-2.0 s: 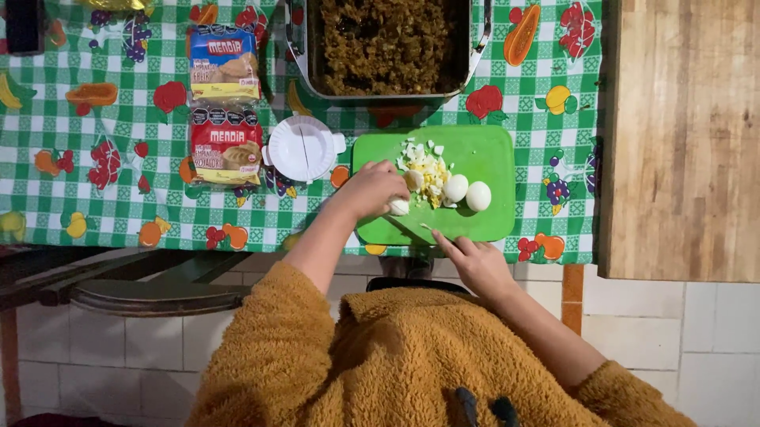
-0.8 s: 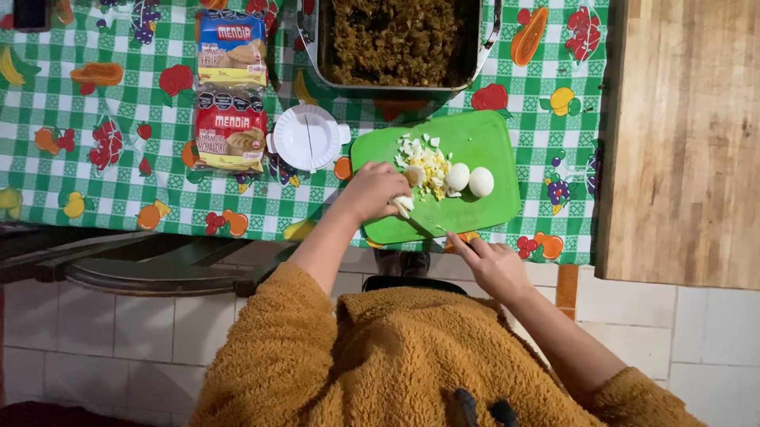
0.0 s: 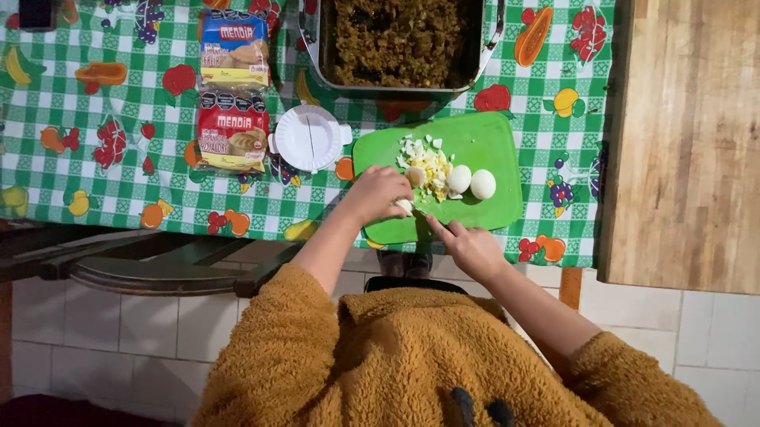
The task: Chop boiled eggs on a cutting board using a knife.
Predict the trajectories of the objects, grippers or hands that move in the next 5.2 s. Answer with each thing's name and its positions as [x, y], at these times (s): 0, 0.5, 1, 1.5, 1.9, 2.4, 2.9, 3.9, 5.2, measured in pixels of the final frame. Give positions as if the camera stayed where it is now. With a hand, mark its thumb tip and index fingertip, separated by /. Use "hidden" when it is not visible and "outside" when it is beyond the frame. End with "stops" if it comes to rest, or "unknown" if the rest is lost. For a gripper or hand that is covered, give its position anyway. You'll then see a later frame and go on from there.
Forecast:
small kitchen knife: [425, 216] [428, 217] [444, 211] [428, 212] [424, 208] [418, 205] [419, 205] [413, 206] [422, 197]
boiled egg half: [404, 206] [407, 210] [401, 188] [398, 187] [395, 189] [394, 188] [393, 189] [393, 191] [398, 185]
left hand: [403, 217]/[408, 200] [408, 215]/[413, 203] [409, 196]/[402, 178] [405, 192]/[394, 182] [401, 192]/[393, 183] [401, 195]/[391, 182] [401, 195]/[390, 183] [399, 197]/[388, 185] [408, 195]/[393, 173]
right hand: [454, 243]/[428, 216] [454, 247]/[433, 219] [469, 248]/[451, 216] [452, 239]/[432, 207] [444, 236]/[429, 205] [446, 238]/[426, 208] [447, 238]/[425, 208] [442, 241]/[420, 210] [451, 237]/[431, 202]

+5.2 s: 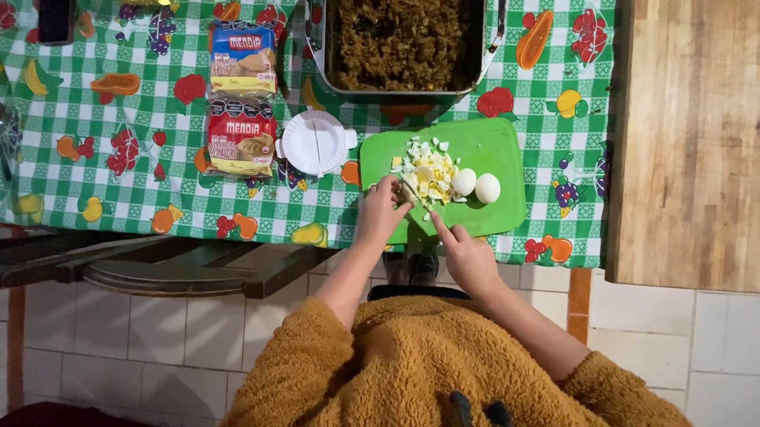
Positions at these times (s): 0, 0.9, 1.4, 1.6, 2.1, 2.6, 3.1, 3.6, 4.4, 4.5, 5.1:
small kitchen knife: [425, 208] [425, 214] [426, 218] [427, 218] [423, 215] [422, 217] [421, 218] [417, 230] [410, 214] [406, 214] [427, 197]
boiled egg half: [424, 174] [424, 174] [424, 174] [424, 174] [424, 174] [424, 174] [424, 174] [409, 169] [384, 161] [380, 165] [392, 202]
left hand: [412, 205]/[396, 184] [409, 200]/[406, 194] [407, 199]/[404, 197] [407, 199]/[404, 198] [406, 198]/[402, 199] [405, 202]/[401, 200] [402, 203]/[399, 201] [428, 183]/[432, 165] [390, 159]/[384, 151] [386, 165]/[378, 156] [395, 201]/[388, 193]
right hand: [455, 247]/[434, 212] [455, 248]/[433, 216] [453, 250]/[433, 218] [455, 249]/[433, 218] [451, 249]/[432, 219] [450, 251]/[431, 220] [450, 252]/[431, 222] [447, 261]/[424, 231] [424, 235]/[430, 227] [419, 234]/[427, 228] [428, 215]/[441, 216]

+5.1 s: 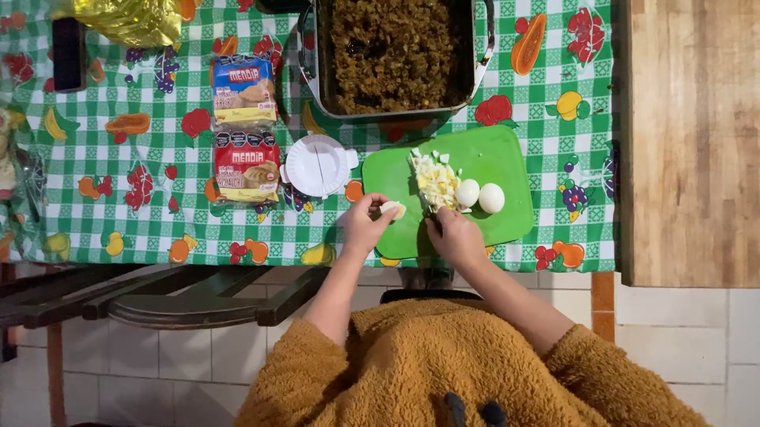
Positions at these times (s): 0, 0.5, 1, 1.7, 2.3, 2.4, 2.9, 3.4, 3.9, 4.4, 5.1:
small kitchen knife: [425, 204] [454, 197] [421, 201] [446, 207] [423, 205] [424, 205] [434, 222] [441, 212] [431, 210] [434, 214] [426, 215]
boiled egg half: [393, 210] [395, 207] [392, 191] [417, 188] [417, 186] [417, 187] [423, 192] [411, 192] [410, 193] stops
whole peeled boiled egg: [467, 192] [483, 188] stops
pile of chopped egg: [437, 183] [461, 171] [457, 174] [453, 174] stops
left hand: [394, 210]/[388, 202] [399, 208]/[391, 202] [395, 190]/[385, 183] [418, 206]/[411, 179] [417, 201]/[406, 189] [416, 202]/[408, 178] [418, 199]/[427, 192] [423, 205]/[406, 181] [416, 202]/[409, 188] [413, 202]/[403, 191] [413, 203]/[402, 193]
right hand: [427, 222]/[440, 222] [452, 210]/[466, 210] [428, 224]/[442, 224] [448, 225]/[459, 215] [443, 240]/[434, 214] [445, 240]/[437, 213] [457, 261]/[449, 234] [461, 250]/[448, 218] [461, 250]/[444, 217] [459, 248]/[441, 214] [456, 249]/[436, 217]

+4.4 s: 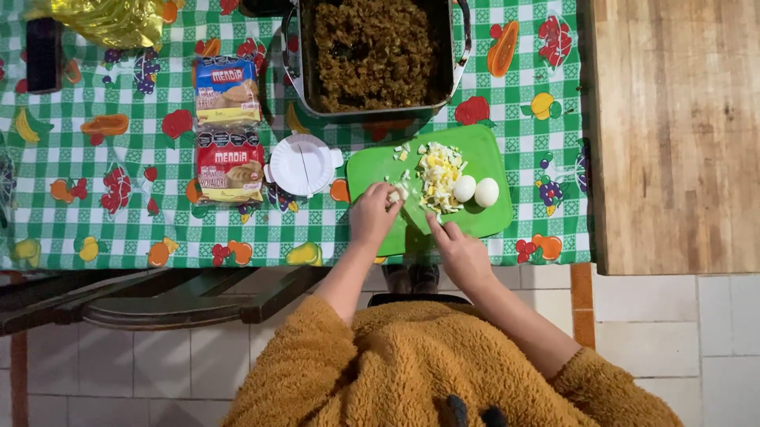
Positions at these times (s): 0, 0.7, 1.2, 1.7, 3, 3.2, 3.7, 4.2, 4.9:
small kitchen knife: [423, 212] [416, 214] [418, 212] [421, 212] [411, 218] [410, 216] [407, 215] [431, 217] [395, 206]
pile of chopped egg: [441, 176] [441, 176] [441, 176] [441, 176] [441, 176] [441, 176] [441, 176] [441, 176] [428, 165]
left hand: [402, 202]/[392, 191] [402, 203]/[391, 194] [400, 204]/[390, 196] [399, 205]/[390, 197] [392, 204]/[387, 198] [392, 203]/[386, 199] [390, 203]/[386, 202] [401, 198]/[398, 196] [468, 206]/[480, 182]
right hand: [448, 245]/[430, 212] [445, 246]/[425, 215] [448, 249]/[427, 217] [451, 251]/[429, 217] [442, 251]/[420, 219] [442, 253]/[420, 221] [441, 253]/[419, 223] [458, 253]/[441, 223] [428, 240]/[424, 229]

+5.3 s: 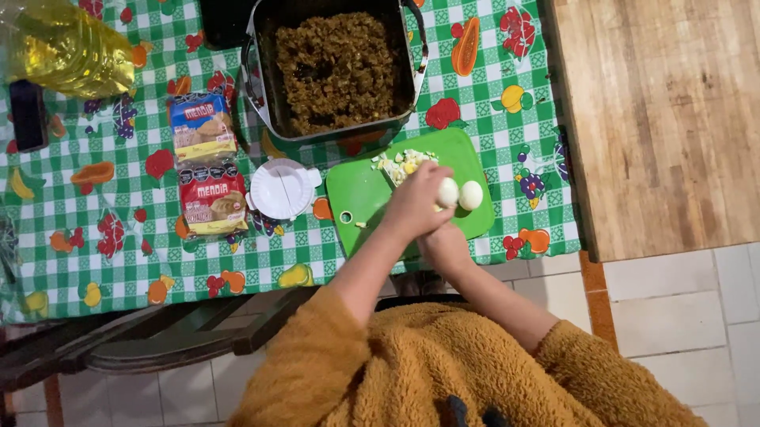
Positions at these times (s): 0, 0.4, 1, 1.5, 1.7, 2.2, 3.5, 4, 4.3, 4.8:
small kitchen knife: [391, 180] [409, 206] [399, 221] [395, 213] [402, 219] [417, 228] [411, 242] [423, 243] [452, 240] [401, 229]
whole peeled boiled egg: [445, 192] [381, 204] [382, 206] [382, 205] [383, 208] [381, 215] [390, 232] [389, 234] [379, 219] [371, 219]
left hand: [448, 212]/[451, 179] [392, 216]/[379, 191] [388, 217]/[374, 200] [391, 217]/[375, 203] [391, 217]/[373, 203] [387, 226]/[378, 204] [384, 243]/[395, 224] [396, 242]/[399, 230] [395, 229]/[386, 213] [380, 225]/[366, 211]
right hand: [420, 232]/[420, 224] [417, 235]/[424, 217] [414, 241]/[419, 227] [424, 243]/[419, 226] [429, 249]/[424, 231] [436, 252]/[443, 244] [435, 256]/[436, 250] [451, 255]/[449, 249] [469, 259]/[476, 250] [412, 248]/[423, 245]

